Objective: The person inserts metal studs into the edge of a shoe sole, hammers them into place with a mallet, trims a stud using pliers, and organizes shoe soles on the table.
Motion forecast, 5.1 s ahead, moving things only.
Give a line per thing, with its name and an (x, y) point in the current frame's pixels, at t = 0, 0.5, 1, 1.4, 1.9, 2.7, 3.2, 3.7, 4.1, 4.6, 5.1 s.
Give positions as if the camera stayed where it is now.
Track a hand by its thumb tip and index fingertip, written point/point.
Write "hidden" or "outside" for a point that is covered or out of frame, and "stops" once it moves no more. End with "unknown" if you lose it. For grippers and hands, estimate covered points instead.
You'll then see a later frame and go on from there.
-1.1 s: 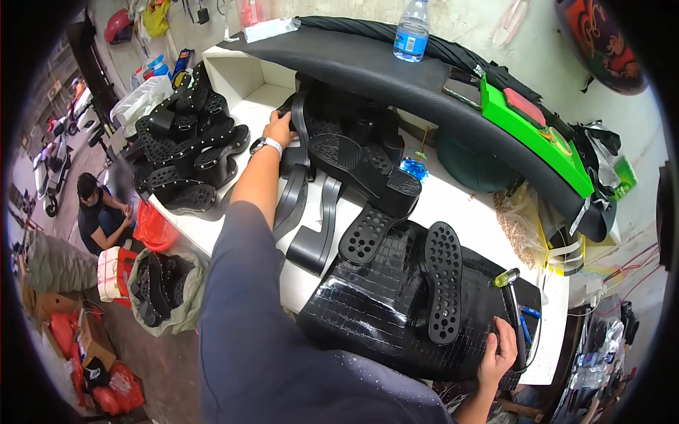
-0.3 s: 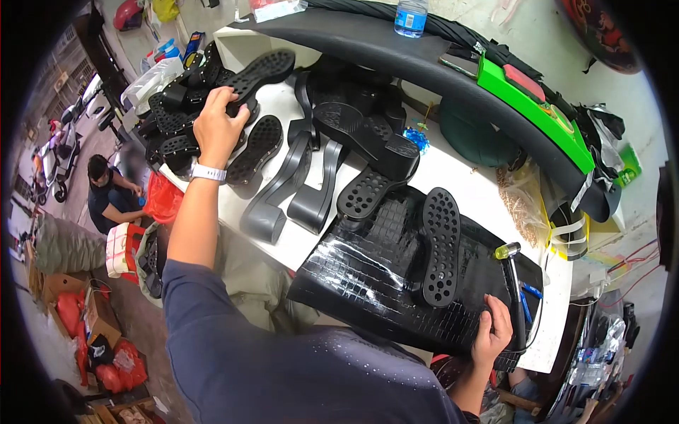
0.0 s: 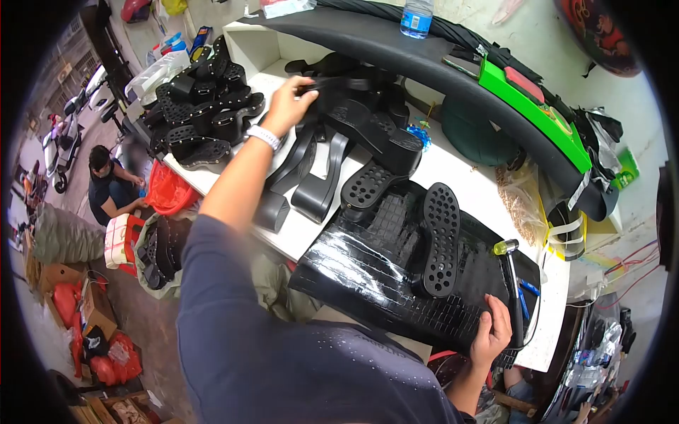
black perforated shoe sole: (321, 65) (321, 65) (321, 65) (308, 70) (321, 67) (288, 65) (402, 231) (395, 228) stops
black studded shoe sole: (274, 132) (274, 132) (274, 132) (274, 132) (274, 132) (274, 132) (274, 132) (261, 142) (272, 105) (278, 75) (269, 66)
left hand: (317, 94)/(311, 83) (289, 79)/(282, 74) (291, 77)/(299, 56) (288, 89)/(288, 78) (317, 64)/(312, 57) (278, 86)/(281, 69) (357, 256)/(379, 253) (259, 174)/(242, 156) (278, 111)/(264, 103) (281, 77)/(271, 71) (276, 80)/(267, 68)
right hand: (484, 312)/(490, 298) (444, 319)/(467, 300) (433, 323)/(455, 306) (433, 324)/(456, 305) (434, 321)/(457, 304) (438, 318)/(456, 301) (444, 333)/(459, 311) (441, 322)/(448, 308) (438, 312)/(446, 301) (433, 309)/(443, 300) (430, 307)/(441, 299)

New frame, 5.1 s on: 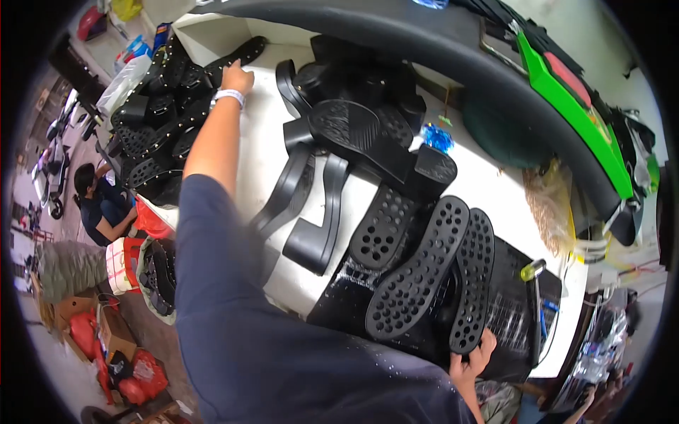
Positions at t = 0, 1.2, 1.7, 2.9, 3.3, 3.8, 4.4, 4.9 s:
black studded shoe sole: (238, 57) (226, 64) stops
black perforated shoe sole: (472, 280) (467, 210) (354, 117) (355, 109) stops
black perforated shoe sole: (382, 226) (355, 249) (205, 202) (253, 176) stops
black studded shoe sole: (192, 147) (192, 147) (192, 147) (192, 147) (192, 147) (195, 141) (247, 89) (259, 73)
left hand: (249, 73)/(236, 60) (332, 300)/(318, 286) (191, 265)/(173, 260) (178, 196)/(171, 191) (199, 161)/(184, 140) (206, 157)/(191, 139) (255, 119)/(244, 98) (258, 94)/(245, 69)
right hand: (453, 349)/(464, 340) (455, 328)/(501, 271) (341, 147)/(374, 79) unknown

